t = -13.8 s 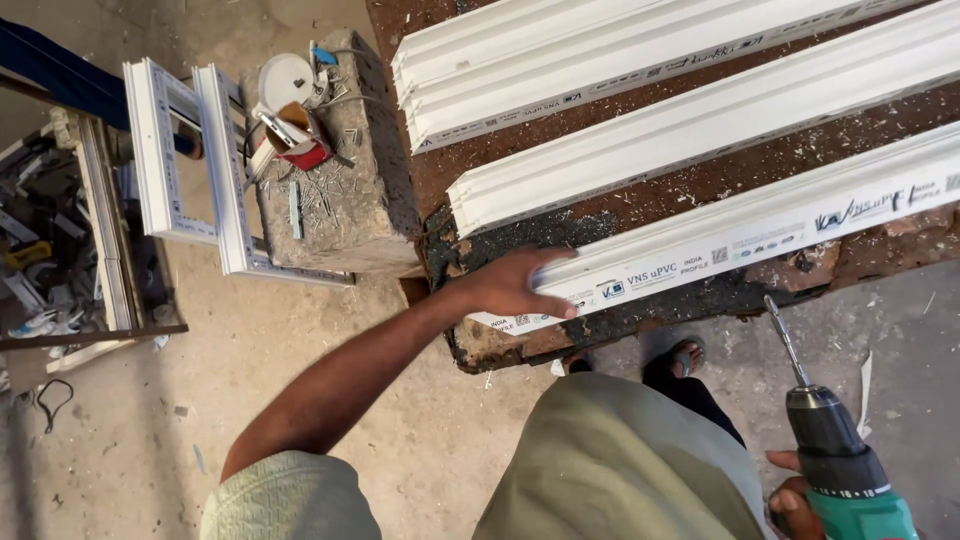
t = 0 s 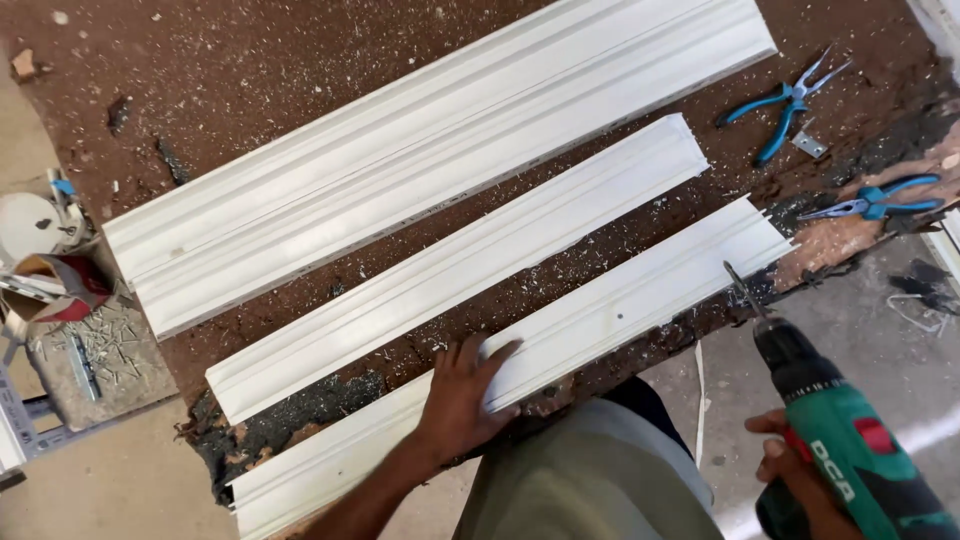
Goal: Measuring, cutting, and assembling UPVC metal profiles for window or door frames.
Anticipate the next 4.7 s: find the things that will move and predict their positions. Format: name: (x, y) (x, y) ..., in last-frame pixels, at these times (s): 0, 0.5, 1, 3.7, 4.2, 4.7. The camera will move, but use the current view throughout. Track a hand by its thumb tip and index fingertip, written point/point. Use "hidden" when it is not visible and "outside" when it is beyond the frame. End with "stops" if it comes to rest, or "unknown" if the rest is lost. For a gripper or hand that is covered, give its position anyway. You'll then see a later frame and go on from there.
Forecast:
short white uPVC profile: (518, 364) (648, 410) (707, 493) outside outside outside
short white uPVC profile: (465, 267) (465, 267) (465, 267) (465, 267) (442, 241) (438, 268)
green cordless drill: hidden hidden outside hidden hidden (714, 331)
left hand: (508, 413)/(514, 341) (576, 504)/(588, 419) outside outside (404, 284)/(421, 241) (426, 320)/(425, 291)

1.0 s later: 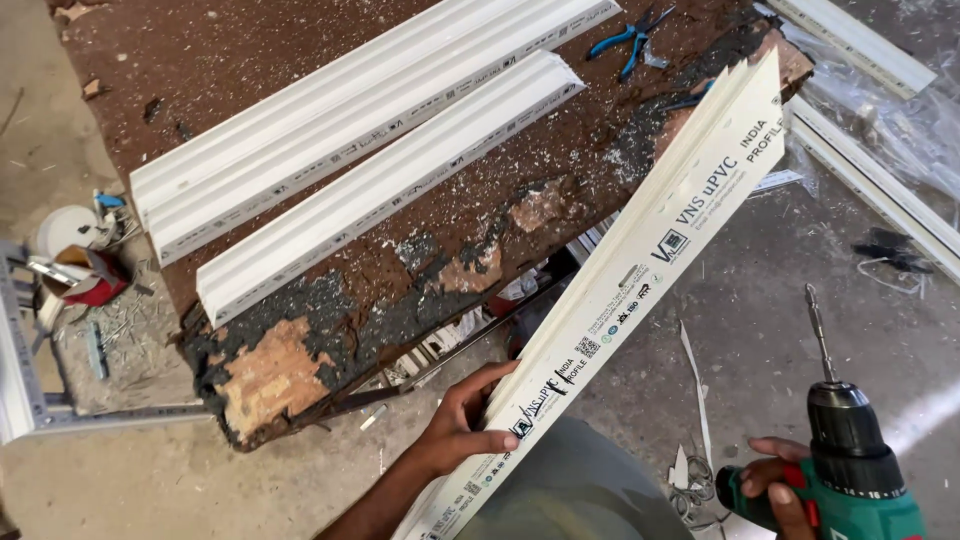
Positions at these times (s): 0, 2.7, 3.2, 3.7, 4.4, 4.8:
short white uPVC profile: (600, 307) (191, 36) (220, 48) stops
short white uPVC profile: (398, 183) (398, 183) (386, 184) (388, 207) (412, 231) (420, 266)
green cordless drill: (855, 488) hidden hidden (614, 216) (615, 177) (625, 157)
left hand: (512, 444)/(522, 368) (235, 52)/(245, 58) (360, 209)/(373, 183) (381, 243)/(379, 219) (393, 285)/(388, 263) (392, 315)/(387, 301)

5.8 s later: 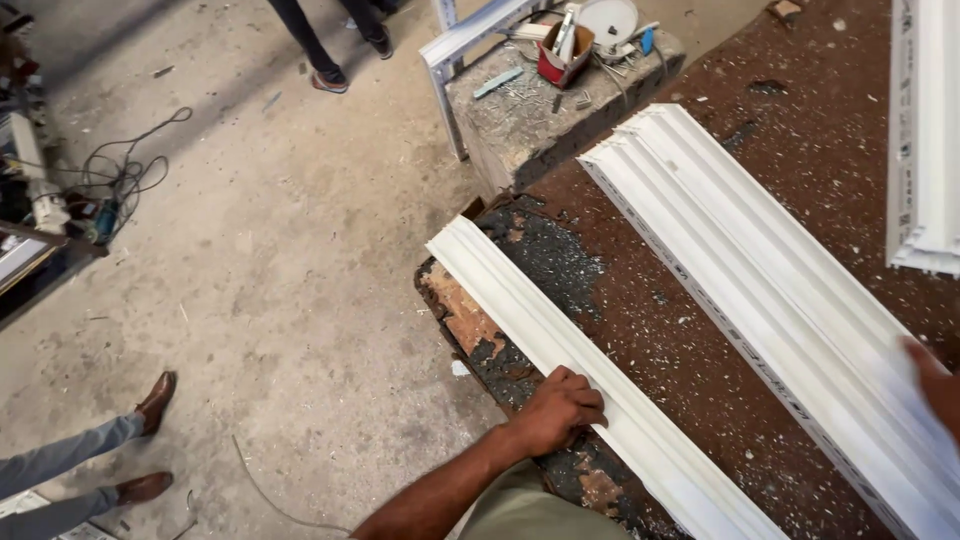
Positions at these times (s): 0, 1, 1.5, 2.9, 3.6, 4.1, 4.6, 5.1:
short white uPVC profile: (600, 390) (644, 424) (645, 422) (681, 452) stops
pair of long white uPVC profiles: (802, 322) (743, 388) (794, 432) (807, 448) stops
blue long-nose pliers with dark jaws: outside outside outside outside outside (705, 483) (735, 333) (756, 295)
blue long-nose pliers with shiny jaws: outside outside outside outside outside outside (864, 530) (800, 349)
small metal angle bracket: outside outside outside hidden outside (702, 518) (747, 376) (775, 332)
left hand: (585, 434)/(600, 428) (632, 464)/(655, 458) (604, 417)/(621, 397) (718, 514)/(733, 505) outside (732, 534)/(735, 524) (770, 381)/(770, 371) (792, 331)/(782, 319)
right hand: (859, 348)/(895, 317) (713, 391)/(737, 358) (737, 440)/(774, 411) outside outside unknown

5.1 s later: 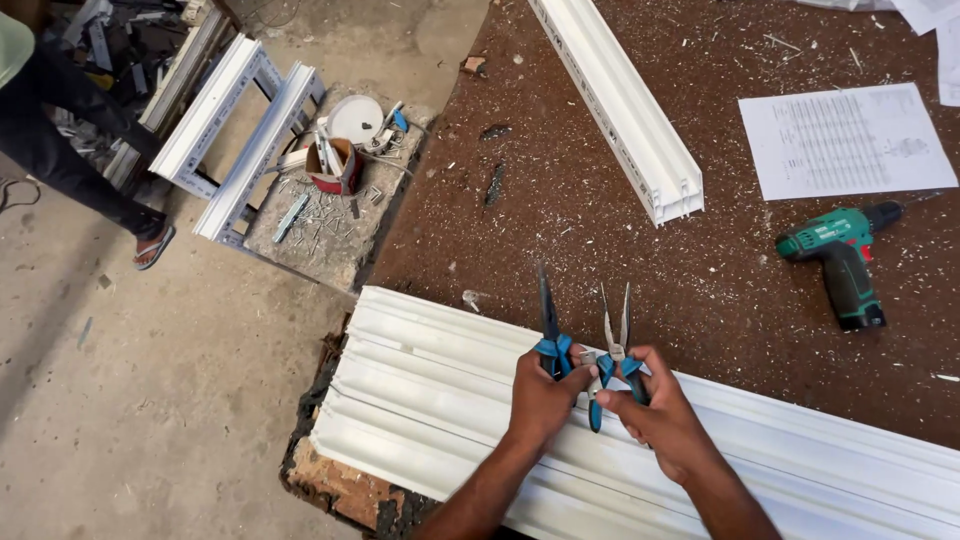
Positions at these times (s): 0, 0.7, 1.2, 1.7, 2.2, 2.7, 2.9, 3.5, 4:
blue long-nose pliers with dark jaws: (554, 348) (527, 303) (564, 162) (564, 143) (570, 138) (567, 136) (568, 135) (563, 131) (560, 130)
blue long-nose pliers with shiny jaws: (618, 364) (685, 90) stops
small metal angle bracket: (588, 368) (564, 329) (570, 196) stops
small metal screws: (783, 44) (783, 44) (783, 44) (783, 44) (783, 44) hidden hidden hidden (749, 26)
left hand: (592, 370)/(580, 363) (562, 324)/(556, 323) (563, 183)/(544, 178) (541, 179)/(534, 165) (548, 175)/(539, 164) stops
right hand: (606, 393)/(626, 358) (617, 214)/(615, 196) (697, 171)/(693, 169) (833, 118)/(840, 116) (727, 51)/(726, 53) (774, 48)/(775, 44) (781, 64)/(786, 64) (714, 42)/(718, 50) (767, 29)/(767, 30)

